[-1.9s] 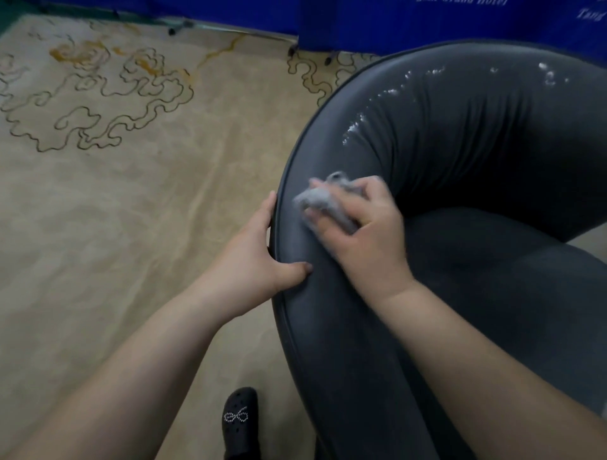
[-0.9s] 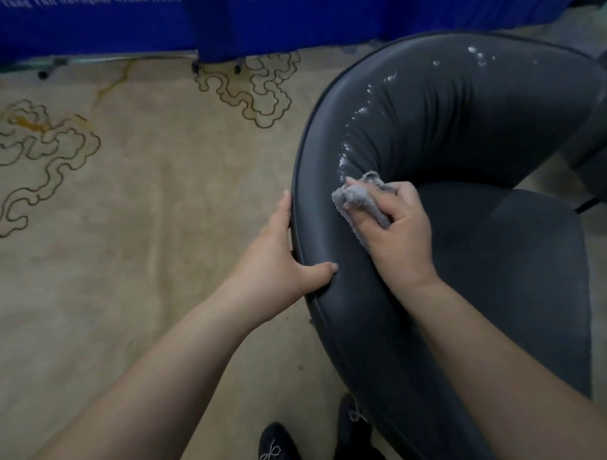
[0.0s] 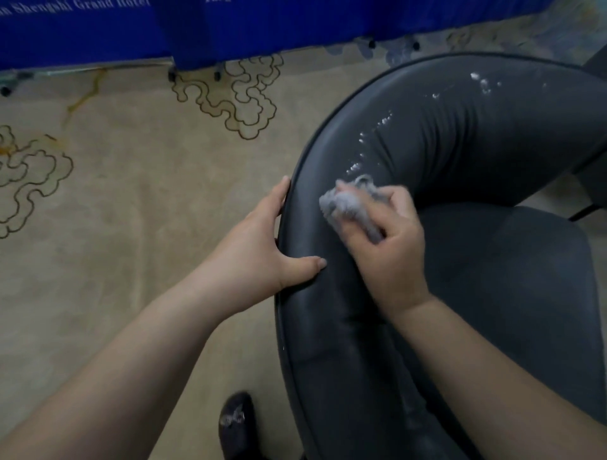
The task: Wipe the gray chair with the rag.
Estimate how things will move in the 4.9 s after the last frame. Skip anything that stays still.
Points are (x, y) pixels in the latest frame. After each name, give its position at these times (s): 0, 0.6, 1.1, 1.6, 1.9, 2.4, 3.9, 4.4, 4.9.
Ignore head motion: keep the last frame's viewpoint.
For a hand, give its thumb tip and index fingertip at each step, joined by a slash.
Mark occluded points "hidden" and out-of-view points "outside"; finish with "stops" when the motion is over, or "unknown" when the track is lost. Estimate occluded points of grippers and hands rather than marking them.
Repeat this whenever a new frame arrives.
small gray rag: (351, 205) (383, 139) (390, 127) (404, 112) (415, 94) (445, 88) (490, 73) (533, 73) (570, 75)
left hand: (327, 262)/(290, 168) (334, 204)/(318, 116) (333, 186)/(334, 103) (353, 149)/(359, 81) (369, 131)/(376, 71) (397, 109)/(414, 53) (458, 80)/(505, 52) (489, 79)/(540, 59) (506, 73)/(568, 54)
right hand: (336, 210)/(345, 178) (366, 134)/(381, 119) (375, 120)/(389, 107) (386, 106)/(401, 97) (395, 90)/(411, 76) (431, 80)/(447, 72) (484, 63)/(495, 58) (522, 65)/(540, 61) (559, 67)/(566, 72)

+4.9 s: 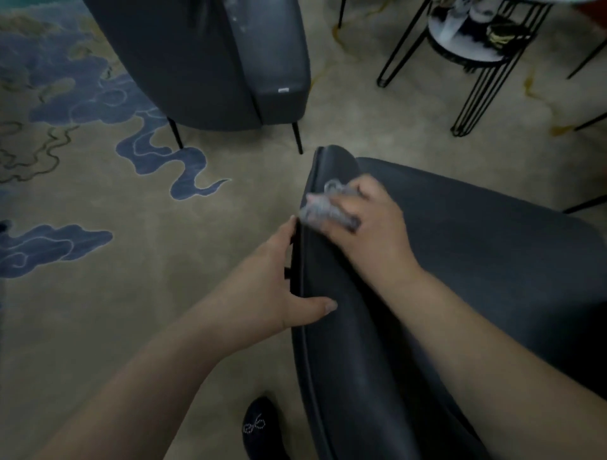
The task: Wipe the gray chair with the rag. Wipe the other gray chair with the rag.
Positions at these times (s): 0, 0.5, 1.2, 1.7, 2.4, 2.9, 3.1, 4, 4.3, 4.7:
small gray rag: (328, 208) (366, 208) (394, 230) (382, 211) (449, 212) (397, 146) (351, 93) outside outside outside
left hand: (336, 306)/(322, 220) (356, 280)/(335, 180) (356, 281)/(343, 173) (356, 279)/(335, 172) (282, 222)/(260, 153) (133, 185)/(142, 115) (80, 141)/(92, 68) outside outside outside
right hand: (309, 215)/(314, 205) (351, 211)/(346, 200) (386, 222)/(379, 240) (378, 208)/(370, 228) (443, 199)/(439, 239) (391, 129)/(385, 180) (349, 78)/(343, 138) outside outside outside

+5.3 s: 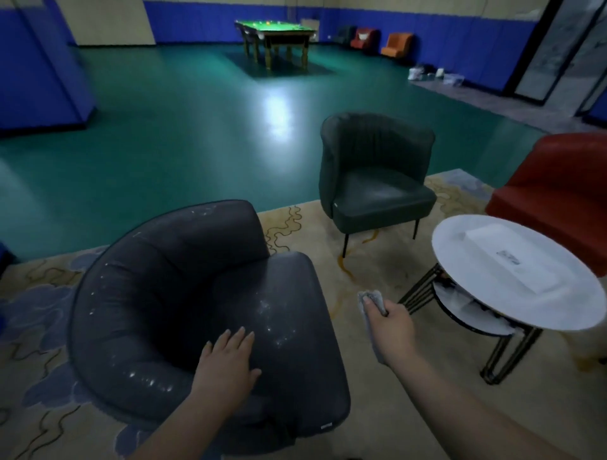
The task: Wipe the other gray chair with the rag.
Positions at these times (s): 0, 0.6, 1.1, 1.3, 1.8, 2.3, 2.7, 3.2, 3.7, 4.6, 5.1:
small gray rag: (372, 306) (322, 238) (277, 234) (266, 239) (237, 244) (242, 260) (257, 280) (272, 291) (267, 318) (262, 331) (268, 330)
left hand: (260, 362)/(251, 322) (260, 319)/(235, 295) (227, 313)/(200, 296) (221, 312)/(192, 298) (228, 308)/(195, 310) (266, 325)/(237, 338) (295, 338)/(270, 352) (305, 336)/(284, 350) (312, 353)/(275, 363) (302, 357)/(265, 366) (307, 356)/(271, 360)
right hand: (366, 299)/(365, 321) (316, 231)/(319, 247) (271, 230)/(277, 240) (260, 234)/(263, 244) (233, 242)/(238, 249) (238, 260)/(245, 263) (255, 280)/(256, 283) (270, 291)/(274, 294) (270, 319)/(258, 319) (265, 329)/(256, 333) (270, 334)/(263, 336)

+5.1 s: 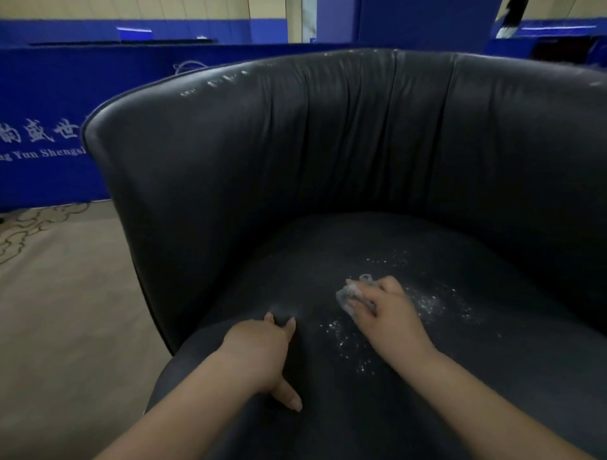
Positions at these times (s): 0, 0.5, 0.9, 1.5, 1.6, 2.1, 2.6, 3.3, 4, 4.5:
small gray rag: (354, 295) (326, 313) (362, 284) (362, 291) (385, 275) (344, 272) (359, 255) (273, 247) (273, 246) (334, 274)
left hand: (296, 405)/(298, 311) (297, 404)/(297, 309) (297, 402)/(297, 308) (334, 354)/(313, 289) (334, 347)/(311, 286) (335, 345)/(312, 285) (327, 342)/(309, 284) (301, 339)/(275, 280) (300, 343)/(276, 284) (316, 333)/(301, 281)
right hand: (346, 302)/(339, 285) (320, 326)/(311, 307) (357, 286)/(361, 282) (358, 296)/(349, 279) (381, 275)/(377, 268) (340, 278)/(341, 265) (352, 261)/(347, 249) (286, 243)/(282, 244) (275, 251)/(274, 249) (338, 281)/(332, 273)

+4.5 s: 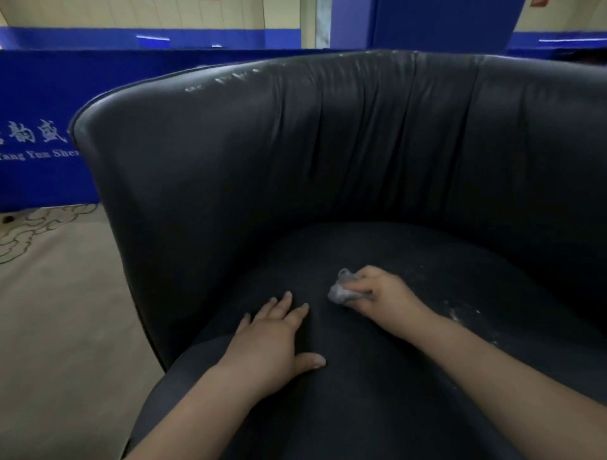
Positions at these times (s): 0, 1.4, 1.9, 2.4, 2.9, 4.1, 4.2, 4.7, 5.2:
small gray rag: (345, 289) (398, 267) (470, 272) (485, 281) (505, 291) (497, 257) (478, 257) (480, 289) (519, 308)
left hand: (324, 356)/(309, 295) (384, 353)/(375, 294) (385, 353)/(374, 293) (384, 352)/(374, 293) (383, 352)/(374, 293) (386, 353)/(375, 292) (385, 354)/(375, 293) (387, 350)/(376, 290) (382, 350)/(375, 303)
right hand: (350, 297)/(343, 288) (402, 277)/(395, 266) (466, 286)/(455, 258) (467, 281)/(467, 273) (493, 287)/(492, 277) (489, 255)/(489, 250) (471, 260)/(469, 254) (475, 294)/(467, 281) (511, 303)/(513, 299)

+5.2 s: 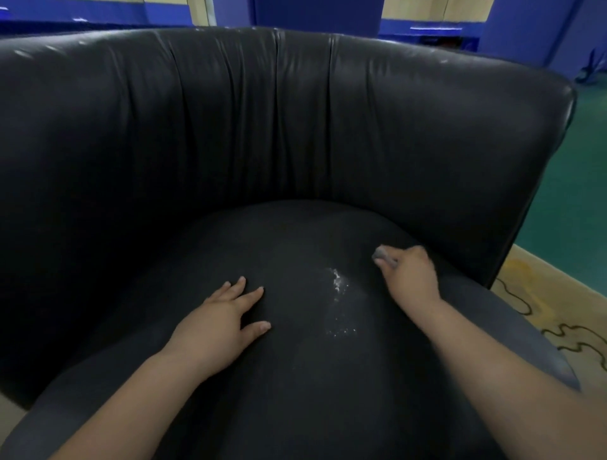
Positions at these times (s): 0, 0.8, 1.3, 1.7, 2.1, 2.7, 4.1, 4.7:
small gray rag: (384, 256) (355, 255) (343, 290) (350, 293) (313, 306) (254, 332) (302, 279) (283, 272)
left hand: (271, 320)/(264, 278) (251, 332)/(251, 290) (239, 350)/(239, 300) (240, 348)/(240, 298) (208, 371)/(212, 311) (208, 403)/(204, 320) (204, 414)/(201, 325) (208, 411)/(204, 321)
right hand: (377, 253)/(381, 250) (348, 257)/(356, 252) (338, 288)/(347, 281) (347, 288)/(353, 281) (311, 298)/(313, 287) (245, 331)/(248, 311) (296, 275)/(295, 261) (277, 276)/(284, 267)

